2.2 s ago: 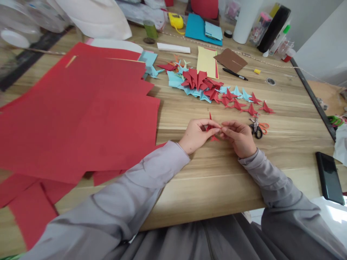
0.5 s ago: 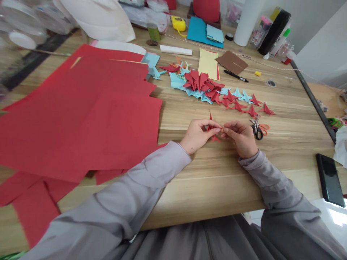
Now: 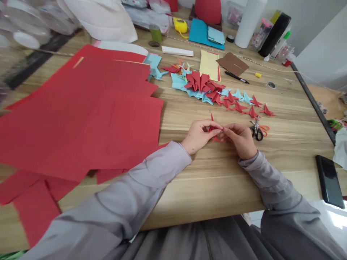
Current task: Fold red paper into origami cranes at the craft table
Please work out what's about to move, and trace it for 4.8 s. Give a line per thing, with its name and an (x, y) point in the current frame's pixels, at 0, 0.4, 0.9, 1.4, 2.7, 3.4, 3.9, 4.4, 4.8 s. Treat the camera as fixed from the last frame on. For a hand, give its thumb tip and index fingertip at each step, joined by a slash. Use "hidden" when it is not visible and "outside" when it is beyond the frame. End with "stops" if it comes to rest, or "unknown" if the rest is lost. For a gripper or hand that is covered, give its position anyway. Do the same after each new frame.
red origami crane: (215, 129) (214, 129) (216, 130) (214, 129) (220, 125) (220, 126) (221, 126) (219, 124) (219, 124)
left hand: (222, 131)/(222, 130) (222, 130)/(222, 129) (223, 133)/(224, 130) (223, 132)/(222, 129) (222, 129)/(222, 121) (224, 131)/(220, 127) (224, 132)/(219, 127) (223, 130)/(215, 126) (223, 130)/(215, 126)
right hand: (223, 128)/(221, 131) (222, 129)/(222, 131) (224, 131)/(223, 133) (226, 130)/(225, 129) (222, 134)/(224, 133) (219, 135)/(222, 135) (220, 135)/(223, 132) (219, 135)/(222, 130) (220, 132)/(221, 133)

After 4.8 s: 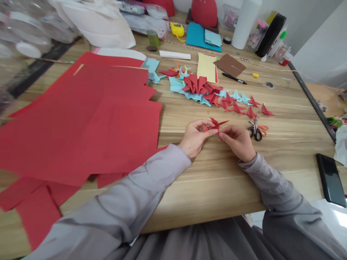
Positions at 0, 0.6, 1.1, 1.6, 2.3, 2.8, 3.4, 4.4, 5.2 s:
left hand: (220, 131)/(213, 127) (223, 140)/(220, 126) (223, 135)/(220, 125) (220, 131)/(219, 124) (222, 132)/(219, 125) (220, 129)/(217, 123) (221, 134)/(218, 123) (221, 133)/(217, 123) (221, 131)/(216, 123)

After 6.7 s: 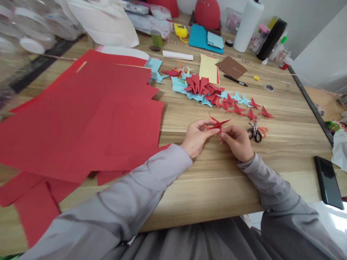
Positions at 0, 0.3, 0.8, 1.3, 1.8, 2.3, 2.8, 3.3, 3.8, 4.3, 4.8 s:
red origami crane: (219, 125) (217, 123) (215, 124) (212, 125) (217, 129) (218, 129) (222, 129) (222, 131) (220, 131) (217, 135) (215, 140)
left hand: (222, 131)/(216, 124) (220, 129)/(213, 123) (220, 129)/(210, 120) (220, 127)/(214, 120) (224, 132)/(220, 123) (221, 125)/(218, 125) (222, 128)/(217, 127) (225, 136)/(225, 130) (222, 135)/(221, 130) (216, 124)/(215, 126) (217, 129)/(217, 130)
right hand: (219, 134)/(222, 136) (222, 132)/(223, 132) (220, 132)/(221, 135) (227, 127)/(228, 132) (225, 129)/(224, 133) (227, 129)/(228, 133) (225, 132)/(224, 132) (227, 130)/(225, 132) (223, 134)/(223, 131) (222, 136)/(221, 136) (219, 141)/(218, 141)

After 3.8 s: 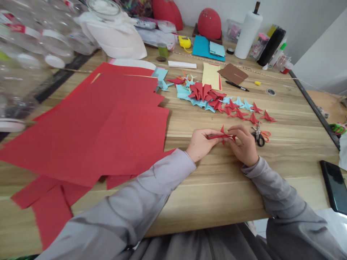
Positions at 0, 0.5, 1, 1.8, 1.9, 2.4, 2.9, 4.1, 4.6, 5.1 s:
red origami crane: (223, 136) (220, 139) (218, 145) (218, 142) (217, 144) (226, 132) (228, 128) (224, 135) (221, 137) (220, 137)
left hand: (225, 139)/(224, 135) (218, 129)/(218, 131) (220, 134)/(220, 135) (216, 130)/(219, 126) (215, 131)/(218, 130) (209, 129)/(210, 128) (226, 142)/(226, 143) (222, 134)/(218, 135) (223, 134)/(222, 136) (222, 135)/(221, 133)
right hand: (226, 138)/(225, 136) (225, 141)/(224, 141) (222, 145)/(221, 146) (223, 144)/(222, 144) (222, 146)/(222, 146) (230, 134)/(231, 134) (232, 131)/(232, 131) (226, 138)/(223, 138) (224, 141)/(221, 141) (223, 141)/(220, 141)

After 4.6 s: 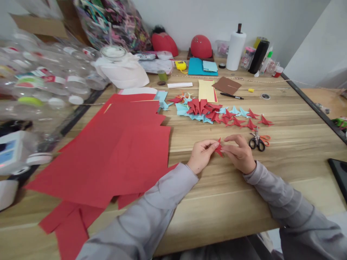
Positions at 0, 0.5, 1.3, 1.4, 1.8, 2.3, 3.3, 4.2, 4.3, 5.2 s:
red origami crane: (219, 147) (219, 147) (218, 148) (218, 148) (221, 143) (221, 143) (240, 124) (242, 120) stops
left hand: (221, 144)/(221, 146) (221, 144)/(220, 142) (220, 144)/(219, 141) (219, 142)/(219, 140) (216, 139)/(217, 139) (218, 141)/(217, 141) (216, 140)/(215, 138) (216, 139)/(216, 139) (217, 140)/(216, 140) (169, 146)/(158, 143)
right hand: (223, 150)/(220, 151) (223, 150)/(220, 150) (222, 150)/(219, 150) (222, 149)/(220, 149) (226, 144)/(224, 145) (226, 144)/(224, 144) (243, 127)/(243, 129) (244, 131)/(248, 145) (230, 137)/(238, 151) (224, 141)/(234, 153)

